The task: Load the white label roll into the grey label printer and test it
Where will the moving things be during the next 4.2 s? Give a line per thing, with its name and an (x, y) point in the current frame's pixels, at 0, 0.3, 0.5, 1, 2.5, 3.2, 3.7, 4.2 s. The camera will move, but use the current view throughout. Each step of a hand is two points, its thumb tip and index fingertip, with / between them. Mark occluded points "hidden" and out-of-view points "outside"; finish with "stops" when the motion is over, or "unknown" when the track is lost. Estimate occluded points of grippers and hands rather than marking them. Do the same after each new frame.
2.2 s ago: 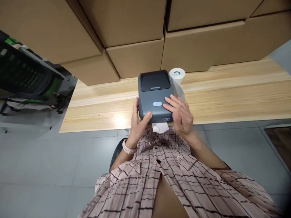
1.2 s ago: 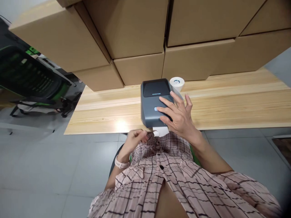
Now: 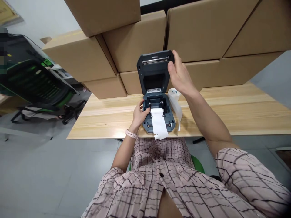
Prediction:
large white label roll: (174, 96) (174, 96) (174, 96) (174, 96) (157, 102) (156, 104) stops
thin white paper roll with black core: (157, 111) (157, 111) (156, 112) (216, 108) (189, 107) stops
right hand: (169, 63)/(169, 49) (161, 82)/(156, 81) (153, 108)/(152, 112) (221, 106)/(198, 100) (160, 111)/(154, 101) unknown

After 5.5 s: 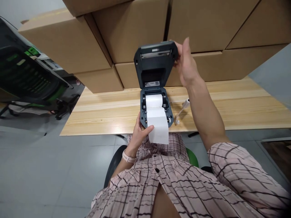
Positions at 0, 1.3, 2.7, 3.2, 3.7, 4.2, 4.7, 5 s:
grey label printer with hinged lid: (155, 88) (156, 102) (155, 103) (156, 104) (158, 96) (154, 86) stops
left hand: (154, 124)/(143, 109) (149, 114)/(142, 103) (138, 124)/(141, 126) (147, 124)/(140, 111) (135, 108)/(137, 95) (148, 100)/(143, 90) (146, 106)/(142, 90) (144, 106)/(142, 90)
right hand: (188, 39)/(165, 43) (168, 114)/(170, 99) (157, 115)/(155, 113) (169, 121)/(172, 105) (181, 106)/(175, 84) (164, 54)/(171, 31) (158, 75)/(159, 60) (150, 106)/(146, 92)

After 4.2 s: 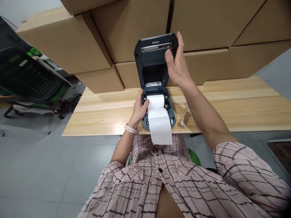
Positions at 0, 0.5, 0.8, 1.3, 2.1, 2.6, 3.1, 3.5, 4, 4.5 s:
large white label roll: (156, 101) (156, 101) (155, 102) (156, 102) (176, 92) stops
thin white paper roll with black core: (187, 107) (187, 107) (187, 107) (187, 107) (187, 107) (187, 107) (269, 125) (156, 107) stops
left hand: (149, 100)/(144, 90) (147, 107)/(143, 90) stops
right hand: (166, 53)/(173, 28) (159, 76)/(160, 60) (151, 107)/(147, 93) (155, 109)/(142, 90) (172, 97)/(171, 79) (192, 104)/(189, 94) (227, 110)/(188, 94) (153, 110)/(147, 104) (153, 114)/(146, 111) (157, 141)/(147, 120)

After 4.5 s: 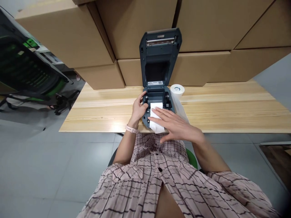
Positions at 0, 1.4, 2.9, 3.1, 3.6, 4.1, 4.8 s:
grey label printer with hinged lid: (157, 85) (157, 84) (157, 85) (159, 86) (158, 104) stops
left hand: (146, 106)/(147, 91) (151, 102)/(151, 92) (159, 123)/(141, 104) (161, 129)/(138, 107) (151, 122)/(135, 107) (153, 114)/(144, 103) unknown
right hand: (157, 140)/(148, 118) (160, 128)/(150, 120) (193, 13)/(169, 20) (193, 26)/(170, 37) (164, 113)/(155, 107) (168, 113)/(158, 104) (166, 114)/(158, 106)

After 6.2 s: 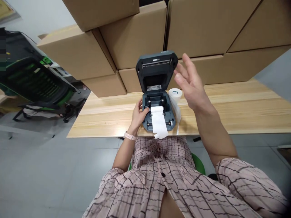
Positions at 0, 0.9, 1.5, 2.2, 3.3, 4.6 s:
large white label roll: (175, 96) (175, 96) (175, 96) (175, 96) (185, 92) (156, 104)
thin white paper roll with black core: (157, 110) (167, 95) (169, 81) (189, 100) hidden (188, 100)
left hand: (149, 108)/(144, 98) (147, 110)/(140, 91) (146, 109)/(142, 94) (146, 109)/(144, 95) (146, 110)/(144, 95) (145, 108)/(145, 97)
right hand: (176, 75)/(180, 53) (162, 98)/(155, 95) (170, 80)/(162, 75) (188, 102)/(188, 91) (181, 87)/(178, 82) (152, 136)/(145, 122)

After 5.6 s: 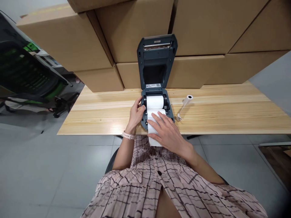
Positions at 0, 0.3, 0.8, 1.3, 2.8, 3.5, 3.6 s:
grey label printer with hinged lid: (156, 87) (156, 87) (155, 87) (156, 87) (156, 106) stops
left hand: (144, 106)/(144, 96) (145, 105)/(143, 96) (153, 117)/(143, 104) (154, 125)/(139, 108) (152, 136)/(148, 137) (141, 129)/(141, 135) (138, 126)/(139, 122)
right hand: (147, 135)/(148, 121) (147, 136)/(148, 122) (157, 131)/(152, 124) unknown

